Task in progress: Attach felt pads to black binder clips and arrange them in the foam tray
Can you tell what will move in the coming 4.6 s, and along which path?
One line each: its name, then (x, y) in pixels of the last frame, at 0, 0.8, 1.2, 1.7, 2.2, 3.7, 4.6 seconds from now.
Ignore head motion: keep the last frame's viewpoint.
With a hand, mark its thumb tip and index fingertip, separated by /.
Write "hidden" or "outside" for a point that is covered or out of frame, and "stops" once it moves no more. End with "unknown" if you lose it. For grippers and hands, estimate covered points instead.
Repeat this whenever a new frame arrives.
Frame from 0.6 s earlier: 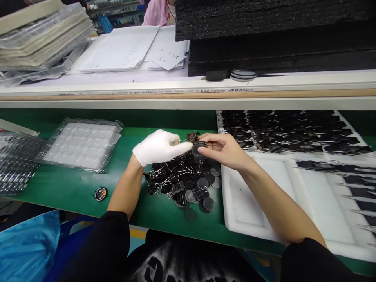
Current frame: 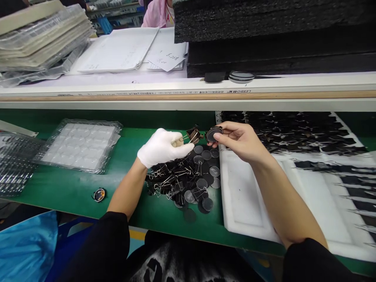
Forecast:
watch case with round black pad: (214, 135) (217, 138) (216, 133) (209, 128) (218, 123) (219, 139) (230, 147)
black binder clip: (193, 136) (206, 144) (205, 138) (202, 136) (218, 135) (231, 136) (242, 145)
black binder clip: hidden hidden hidden hidden hidden (197, 130) (213, 153)
left hand: (190, 145)/(171, 149) (205, 154)/(187, 157) (202, 143)/(195, 142) (203, 144)/(190, 152) (193, 169)/(187, 162) (194, 142)/(179, 149) (212, 162)/(198, 163)
right hand: (213, 136)/(211, 135) (218, 142)/(216, 132) (216, 141)/(217, 129) (212, 135)/(211, 127) (219, 126)/(216, 123) (215, 142)/(211, 138) (228, 152)/(222, 150)

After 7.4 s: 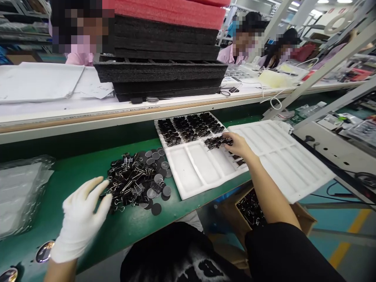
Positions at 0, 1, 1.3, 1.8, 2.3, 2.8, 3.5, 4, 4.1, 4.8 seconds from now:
round watch case with orange circuitry: (8, 276) (8, 276) (8, 276) (19, 265) (28, 256) (37, 248) (143, 175) (157, 161) (157, 160) (154, 170)
round black felt pad: hidden hidden hidden hidden hidden (162, 174) (144, 176) (156, 159) (156, 159) (153, 169)
left hand: (108, 195)/(112, 178) (110, 192)/(112, 175) (101, 197)/(102, 184) (54, 238)/(20, 236) (42, 254)/(16, 249) (52, 245)/(46, 232) (151, 177)/(147, 157) (131, 158)/(123, 168) (138, 161)/(128, 169) (141, 159)/(134, 171)
right hand: (224, 143)/(220, 135) (222, 144)/(221, 140) (218, 146)/(216, 145) (192, 165)/(189, 161) (164, 200)/(165, 190) (164, 180)/(163, 177) (144, 176)/(149, 170) (156, 158)/(155, 156) (156, 158)/(155, 155) (153, 170)/(150, 166)

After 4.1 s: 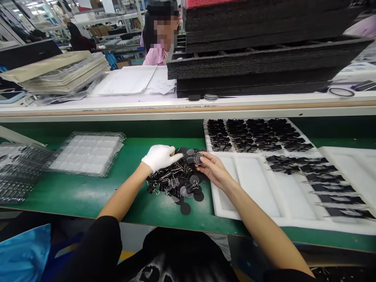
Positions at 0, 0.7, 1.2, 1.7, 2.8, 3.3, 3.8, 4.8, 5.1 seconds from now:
round watch case with orange circuitry: (199, 160) (193, 167) (197, 160) (196, 168) (204, 154) (204, 156) (212, 155) (199, 168) (200, 170)
round black felt pad: (199, 158) (193, 167) (197, 159) (197, 168) (205, 153) (205, 155) (213, 154) (200, 168) (201, 170)
black binder clip: hidden (186, 160) (188, 157) (190, 163) (196, 157) (197, 158) (215, 161) (209, 168) (210, 169)
left hand: (181, 154)/(170, 158) (184, 154)/(176, 163) (184, 152)/(185, 152) (187, 166)/(189, 162) (190, 164)/(177, 167) (194, 167)/(180, 170) (191, 168)/(184, 166) (192, 167)/(177, 168) (191, 168)/(175, 168)
right hand: (199, 157)/(198, 154) (192, 168)/(191, 163) (202, 167)/(195, 164) (196, 170)/(191, 169) (207, 154)/(207, 151) (203, 157)/(205, 153) (215, 149)/(213, 152) (197, 171)/(194, 166) (197, 172)/(195, 168)

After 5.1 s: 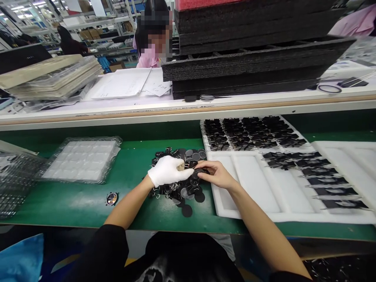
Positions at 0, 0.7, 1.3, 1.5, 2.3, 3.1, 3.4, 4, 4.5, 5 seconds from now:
round watch case with orange circuitry: (112, 199) (112, 199) (112, 199) (112, 199) (112, 199) (112, 199) (112, 199) (135, 198) (157, 181) (183, 172)
round watch case with orange circuitry: (200, 172) (211, 167) (208, 169) (221, 182) (303, 169) (299, 167) hidden hidden hidden hidden
round black felt pad: (200, 171) (211, 165) (208, 168) (221, 181) hidden hidden hidden hidden hidden hidden
round black felt pad: hidden hidden hidden hidden hidden hidden hidden (200, 194) (194, 177) (184, 171)
black binder clip: (191, 164) (200, 170) (199, 169) (209, 182) hidden hidden hidden hidden hidden hidden
left hand: (191, 170)/(175, 171) (195, 175)/(181, 178) (194, 170)/(189, 178) (202, 187)/(203, 179) (197, 182)/(199, 176) (193, 183)/(194, 176) (152, 169)/(156, 163) (139, 203)/(137, 192) (162, 183)/(157, 175) (189, 177)/(181, 166)
right hand: (198, 174)/(195, 170) (204, 170)/(202, 166) (203, 176)/(200, 157) (216, 185)/(211, 180) (290, 169)/(285, 167) (291, 172)/(295, 160) (231, 181)/(228, 174) (200, 192)/(202, 190) (195, 175)/(195, 172) (184, 171)/(183, 165)

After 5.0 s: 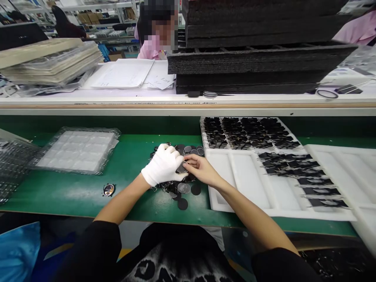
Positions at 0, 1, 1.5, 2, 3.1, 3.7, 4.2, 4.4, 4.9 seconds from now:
round watch case with orange circuitry: (182, 166) (206, 153) (191, 169) (199, 162) (203, 152) (205, 156) (211, 153) (203, 156) (195, 163)
round black felt pad: (183, 166) (205, 152) (191, 170) (199, 163) (203, 152) (205, 155) (211, 152) (202, 155) (194, 164)
black binder clip: hidden hidden (187, 159) (187, 157) (193, 154) (198, 160) (211, 159) (204, 164) hidden
left hand: (187, 171)/(180, 161) (186, 161)/(177, 161) (186, 155)/(184, 156) (187, 160)/(178, 162) (188, 161)/(176, 162) (193, 167)/(184, 170) (188, 163)/(188, 149) (184, 157)/(182, 155) (186, 153)/(184, 153)
right hand: (182, 165)/(182, 160) (207, 151)/(206, 149) (190, 173)/(189, 170) (200, 162)/(199, 159) (204, 154)/(205, 151) (200, 159)/(200, 155) (212, 147)/(209, 150) (202, 154)/(199, 154) (193, 163)/(191, 161)

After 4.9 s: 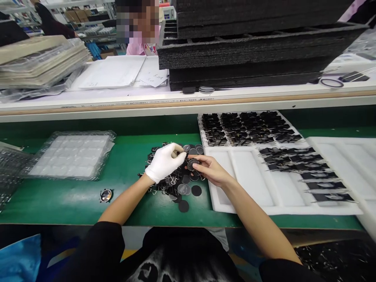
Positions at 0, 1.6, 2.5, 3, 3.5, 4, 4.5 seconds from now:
round watch case with orange circuitry: (193, 165) hidden (198, 165) (199, 161) (212, 179) (318, 175) (297, 172)
round black felt pad: (193, 164) hidden (198, 163) (199, 161) (212, 178) hidden hidden
black binder clip: (180, 154) (186, 171) (190, 165) (190, 161) (204, 179) hidden hidden
left hand: (183, 153)/(182, 153) (186, 167)/(170, 166) (185, 165)/(171, 168) (188, 154)/(185, 167) (202, 183)/(203, 175) (198, 180)/(199, 173) (196, 180)/(197, 172)

